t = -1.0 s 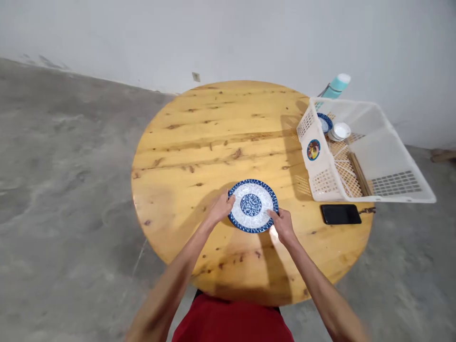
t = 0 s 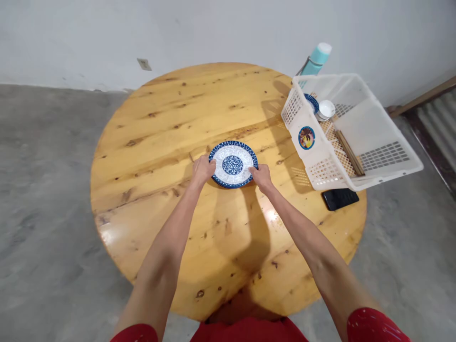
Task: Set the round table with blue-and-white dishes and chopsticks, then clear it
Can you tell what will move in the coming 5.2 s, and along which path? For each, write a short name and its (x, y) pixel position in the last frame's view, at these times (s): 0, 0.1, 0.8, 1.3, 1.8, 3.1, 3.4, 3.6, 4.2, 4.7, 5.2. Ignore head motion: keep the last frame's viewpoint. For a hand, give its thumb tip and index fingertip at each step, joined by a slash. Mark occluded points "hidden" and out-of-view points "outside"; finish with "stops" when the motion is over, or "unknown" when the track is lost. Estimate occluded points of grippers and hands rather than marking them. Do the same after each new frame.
blue-and-white patterned plate: (233, 163) (233, 164) (234, 163) (258, 163) (289, 251) (283, 255) (276, 249) stops
left hand: (214, 161)/(214, 164) (214, 161)/(214, 163) (211, 164)/(209, 166) (230, 171)/(229, 171) (264, 249)/(261, 253) (262, 249)/(259, 256) (254, 241)/(253, 246) (255, 238)/(255, 243) (260, 254)/(255, 259) (263, 257)/(260, 259) outside
right hand: (251, 169)/(254, 174) (251, 169)/(252, 174) (258, 168)/(256, 167) (288, 172)/(286, 174) (315, 262)/(316, 263) (307, 268)/(305, 269) (299, 263)/(298, 265) (299, 259)/(297, 261) (314, 274)/(305, 275) outside/(326, 340) outside/(313, 338)

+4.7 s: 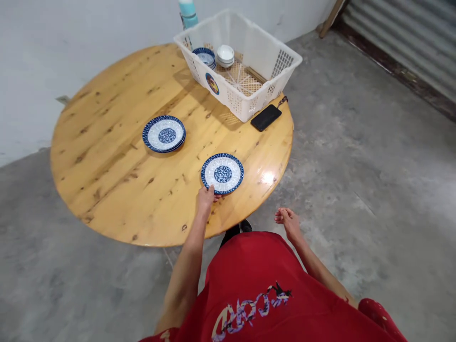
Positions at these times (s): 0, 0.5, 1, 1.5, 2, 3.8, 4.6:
blue-and-white patterned plate: (165, 134) (165, 134) (165, 134) (165, 134) (165, 134) (152, 139) (135, 185)
left hand: (214, 185)/(215, 188) (192, 259)/(194, 257) (184, 277)/(186, 271) (109, 331)/(113, 325) (90, 270)/(99, 264) unknown
right hand: (280, 208)/(279, 212) (274, 215)/(272, 216) (249, 230)/(249, 231) (207, 244)/(205, 246) (188, 223)/(188, 224) (160, 153)/(155, 158) (137, 201)/(132, 210)

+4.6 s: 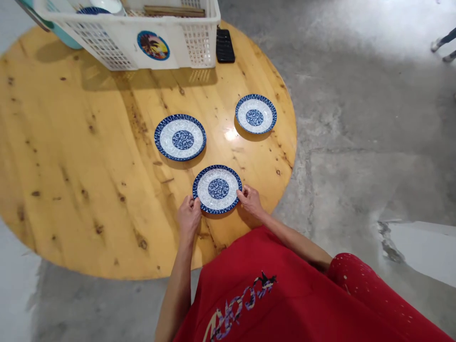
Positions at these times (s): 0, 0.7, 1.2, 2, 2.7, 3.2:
left hand: (198, 198)/(198, 205) (191, 199)/(194, 202) (189, 200)/(192, 205) (197, 205)/(200, 209) (200, 203)/(200, 209) (192, 209)/(197, 214)
right hand: (238, 191)/(244, 197) (232, 196)/(238, 202) (230, 194)/(236, 202) (234, 197)/(235, 202) (235, 194)/(237, 201) (245, 185)/(242, 193)

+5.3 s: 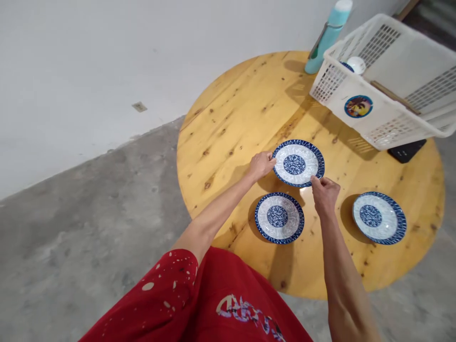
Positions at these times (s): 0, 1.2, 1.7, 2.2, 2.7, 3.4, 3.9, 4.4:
blue-and-white patterned plate: (297, 163) (232, 145) (227, 144) (228, 144) (226, 147) (226, 142) stops
left hand: (273, 161)/(270, 165) (219, 135)/(217, 138) (217, 136)/(213, 138) (214, 135)/(208, 139) (196, 144)/(196, 148) (221, 130)/(216, 132) (221, 127)/(216, 127) (222, 129)/(217, 127)

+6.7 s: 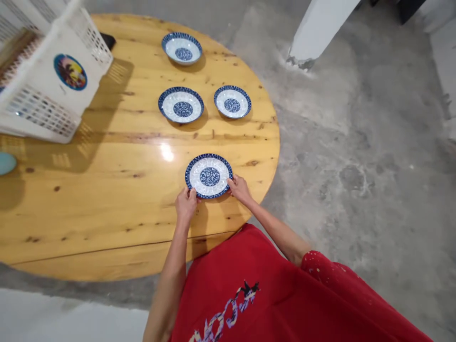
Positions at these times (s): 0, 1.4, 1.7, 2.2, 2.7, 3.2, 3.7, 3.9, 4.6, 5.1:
blue-and-white patterned plate: (181, 105) (183, 110) (180, 126) (106, 182) (87, 194) (90, 193) (91, 192) (92, 194) (91, 201) (88, 201)
left hand: (194, 190)/(197, 194) (169, 125)/(174, 127) (163, 136)/(171, 140) (86, 205)/(98, 207) (59, 217)/(70, 221) (63, 216)/(74, 218) (66, 214)/(75, 216) (64, 216)/(74, 218) (58, 219)/(65, 224) unknown
right hand: (228, 180)/(228, 184) (200, 117)/(199, 116) (196, 131)/(196, 130) (132, 180)/(134, 179) (114, 195)/(117, 194) (117, 195)/(118, 193) unknown

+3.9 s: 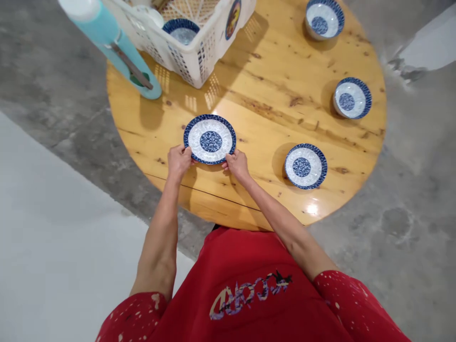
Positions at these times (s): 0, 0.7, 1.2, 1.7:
right hand: (225, 155)/(225, 156) (219, 165)/(217, 166) (217, 164)/(218, 164) (243, 185)/(243, 186)

